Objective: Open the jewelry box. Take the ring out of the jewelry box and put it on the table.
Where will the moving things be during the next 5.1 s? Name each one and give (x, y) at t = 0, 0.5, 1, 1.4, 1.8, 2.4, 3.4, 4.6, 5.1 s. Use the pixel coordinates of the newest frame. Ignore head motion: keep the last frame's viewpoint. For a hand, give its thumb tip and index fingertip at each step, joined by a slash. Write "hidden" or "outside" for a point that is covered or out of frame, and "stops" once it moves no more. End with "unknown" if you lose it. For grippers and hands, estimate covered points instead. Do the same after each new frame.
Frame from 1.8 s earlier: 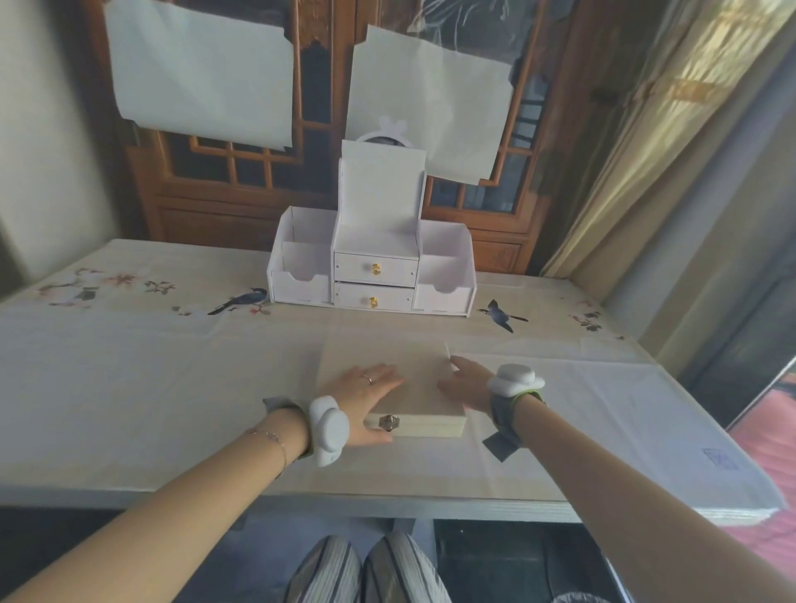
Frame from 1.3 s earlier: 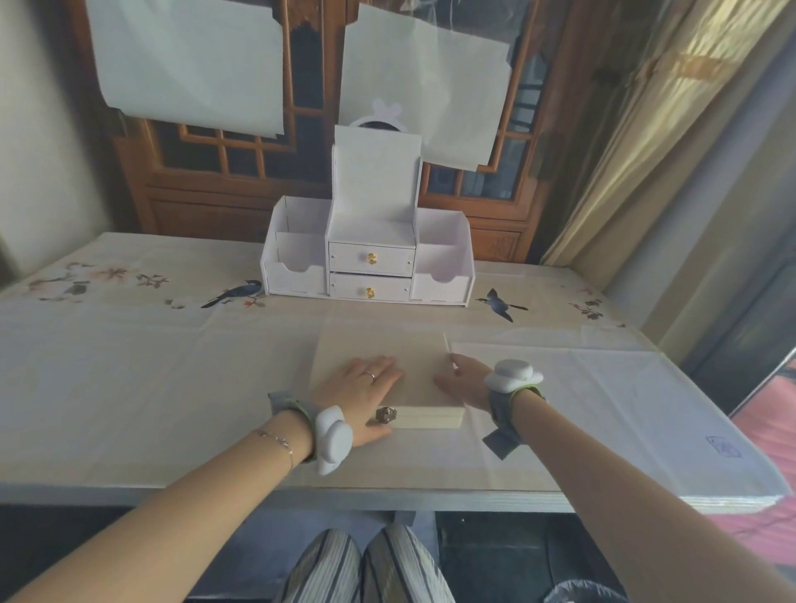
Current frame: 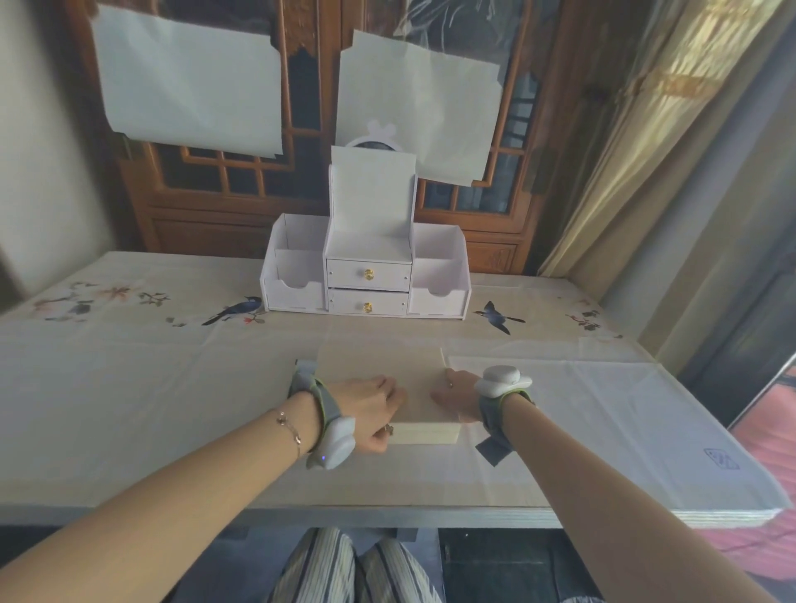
cream jewelry box: (386, 394) (385, 393) (381, 391) (382, 361) stops
left hand: (385, 424)/(394, 390) (389, 417)/(383, 415) (390, 350)/(388, 350) (390, 278)/(386, 284) (348, 255)/(342, 258) (323, 290)/(327, 277) (363, 323)/(369, 319) (433, 395)/(429, 402) (419, 397)/(417, 406)
right hand: (441, 387)/(443, 388) (440, 391)/(443, 389) (464, 340)/(442, 337) (450, 320)/(439, 310) (438, 301)/(433, 302) (432, 306)/(428, 306) (440, 334)/(435, 335) (437, 408)/(447, 410) (433, 410)/(437, 397)

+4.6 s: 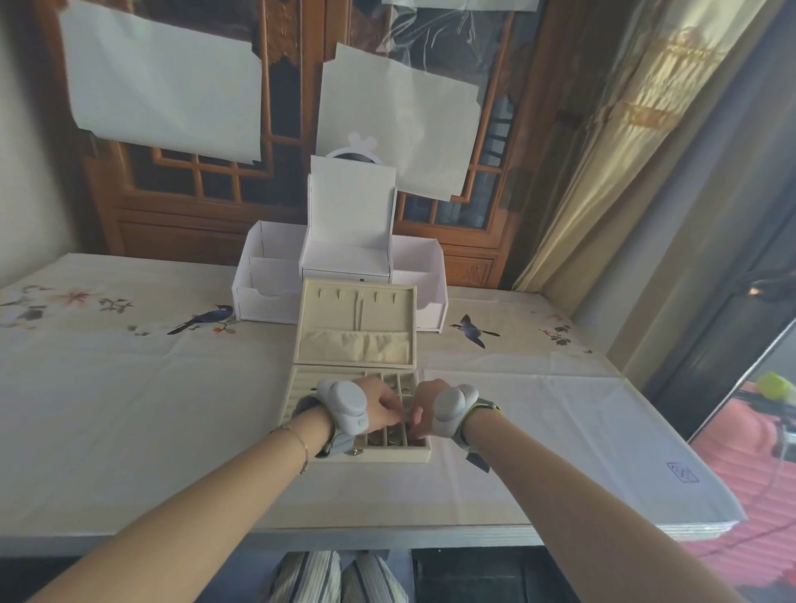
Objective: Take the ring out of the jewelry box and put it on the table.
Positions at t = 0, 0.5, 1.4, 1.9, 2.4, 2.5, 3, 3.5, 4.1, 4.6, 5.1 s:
ornate silver ring: hidden hidden hidden hidden (406, 383) (395, 363) (362, 272) (357, 241) (357, 242) (374, 258) (427, 353)
silver band ring: hidden hidden hidden hidden hidden hidden (378, 276) (383, 245) (384, 246) (396, 258) (446, 333)
left hand: (407, 410)/(403, 417) (394, 412)/(391, 421) (410, 430)/(417, 430) (420, 442)/(415, 438) (408, 387)/(405, 385) (396, 363)/(394, 360) (372, 289)/(369, 278) (356, 262)/(360, 246) (360, 254)/(364, 248) (380, 256)/(376, 271) (431, 353)/(422, 364)
right hand: (411, 423)/(421, 426) (407, 426)/(412, 411) (423, 410)/(423, 420) (425, 402)/(423, 415) (420, 359)/(412, 366) (413, 345)/(404, 352) (387, 281)/(374, 278) (385, 257)/(376, 257) (388, 249)/(376, 252) (400, 253)/(396, 282) (447, 321)/(443, 342)

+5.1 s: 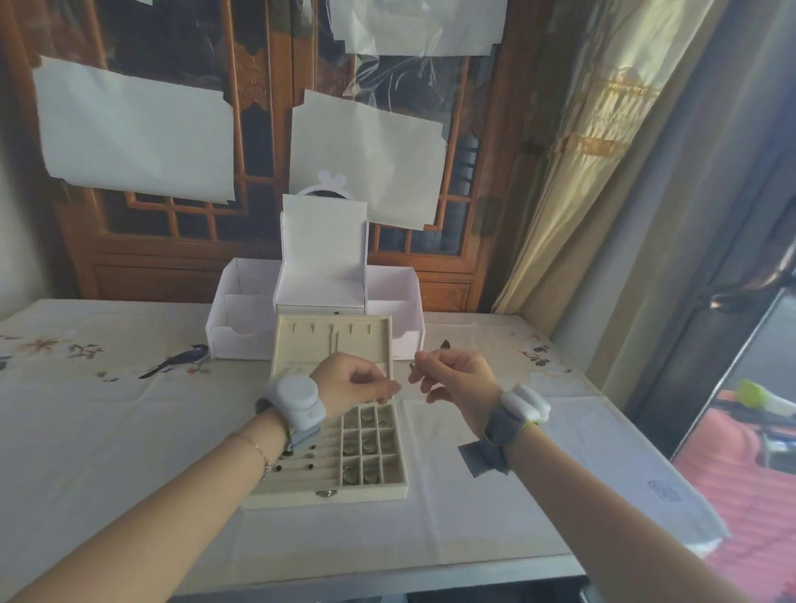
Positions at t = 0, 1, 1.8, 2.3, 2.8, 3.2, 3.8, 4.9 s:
ornate silver ring: (396, 387) (437, 486) (429, 486) stops
silver band ring: (413, 366) (468, 468) (459, 478) (454, 485) stops
left hand: (400, 386)/(390, 398) (430, 477)/(434, 483) (378, 440)/(386, 446) (358, 444)/(369, 449) (347, 456)/(355, 458) (340, 455)/(347, 456) (338, 451)/(346, 454) (345, 459)/(344, 469)
right hand: (414, 353)/(411, 375) (464, 440)/(461, 469) (449, 461)/(459, 486) (446, 450)/(458, 477) (373, 462)/(375, 463) (383, 469)/(379, 469) (375, 458)/(386, 463) (385, 439)/(383, 452)

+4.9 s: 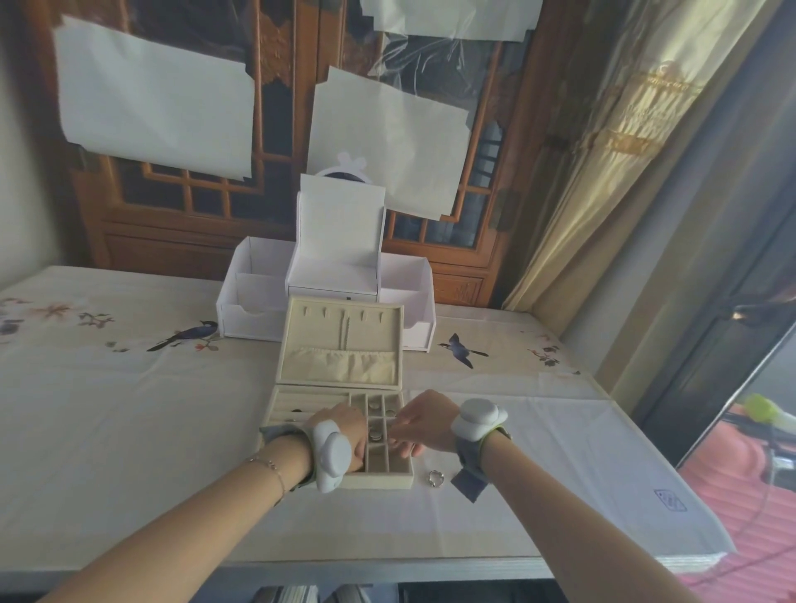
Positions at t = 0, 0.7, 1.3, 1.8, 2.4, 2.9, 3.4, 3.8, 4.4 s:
ornate silver ring: hidden (360, 426) (338, 362) (313, 293) (324, 281) (323, 276) (332, 290) (387, 344) (424, 431)
wide silver ring: hidden (380, 417) (363, 352) (347, 290) (360, 282) (362, 280) (372, 292) (421, 339) (458, 428)
left hand: (351, 446)/(351, 455) (359, 423)/(354, 431) (321, 312)/(333, 323) (313, 302)/(325, 290) (326, 298)/(337, 286) (336, 287)/(339, 290) (338, 310)/(343, 296) (385, 360)/(392, 350) (422, 426)/(424, 426)
right hand: (393, 429)/(390, 441) (378, 405)/(377, 419) (361, 322)/(348, 328) (344, 304)/(332, 285) (353, 300)/(344, 277) (351, 298)/(342, 284) (361, 308)/(353, 290) (417, 347)/(407, 339) (454, 430)/(458, 437)

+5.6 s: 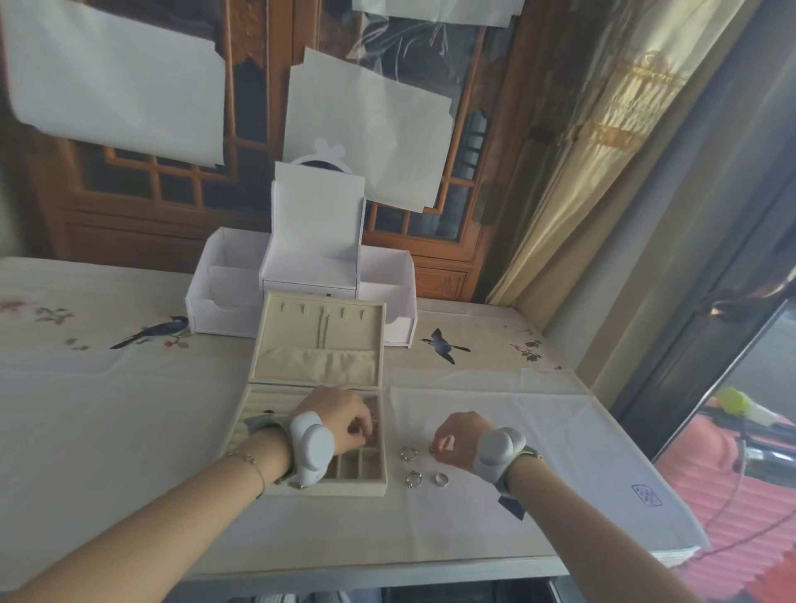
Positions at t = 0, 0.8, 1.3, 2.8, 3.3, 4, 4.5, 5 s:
thin silver ring: hidden hidden hidden hidden hidden hidden (347, 345) (325, 287)
small silver ring: hidden hidden hidden hidden hidden hidden (365, 350) (343, 288)
left hand: (368, 427)/(374, 425) (316, 475)/(318, 468) (324, 474)/(316, 473) (349, 423)/(354, 430) (369, 436)/(360, 435) (377, 439)/(372, 438) (357, 354)/(349, 356) (321, 307)/(332, 294)
right hand: (435, 448)/(433, 450) (387, 431)/(389, 445) (381, 419)/(374, 420) (365, 433)/(376, 431) (376, 398)/(382, 408) (391, 385)/(390, 394) (368, 342)/(367, 344) (347, 292)/(341, 284)

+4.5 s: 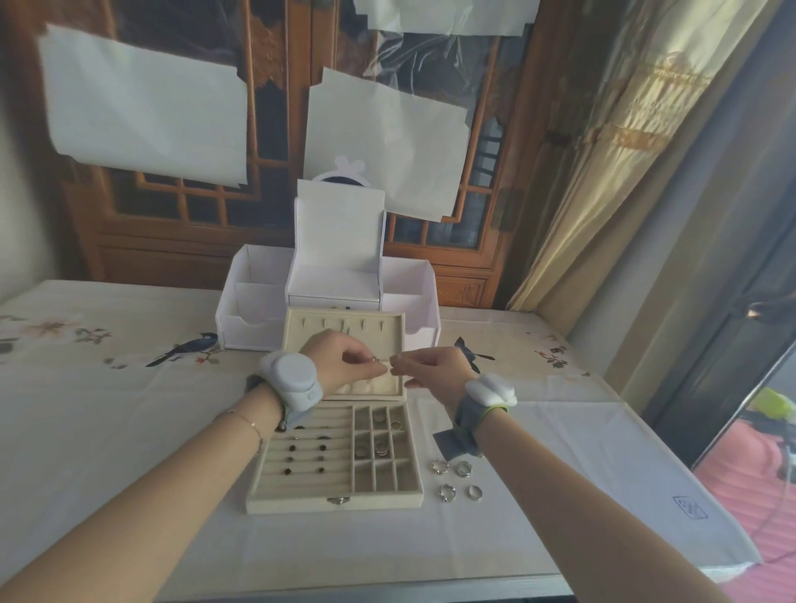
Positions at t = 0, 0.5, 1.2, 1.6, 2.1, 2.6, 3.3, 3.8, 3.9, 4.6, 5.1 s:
thin silver ring: (377, 361) (355, 305) (340, 275) (349, 271) (372, 291) (396, 303) hidden hidden hidden (432, 445) (432, 445)
small silver ring: (393, 364) (372, 304) (372, 270) (376, 271) (396, 282) (411, 312) (456, 385) hidden hidden hidden (454, 444)
left hand: (386, 369)/(379, 371) (353, 325)/(363, 311) (341, 292)/(353, 283) (349, 287)/(359, 282) (369, 305)/(378, 291) (399, 307)/(400, 309) (443, 402)/(428, 413) (439, 435)/(439, 438) (438, 437)/(439, 440) (427, 426)/(433, 429) (399, 410)/(405, 414)
right hand: (397, 357)/(395, 358) (377, 308)/(370, 300) (372, 284)/(362, 264) (376, 286)/(368, 263) (395, 297)/(386, 287) (423, 305)/(413, 307) (455, 370)/(453, 392) (453, 423)/(456, 429) (451, 427)/(456, 430) (453, 438)/(456, 442) (450, 420)/(448, 425)

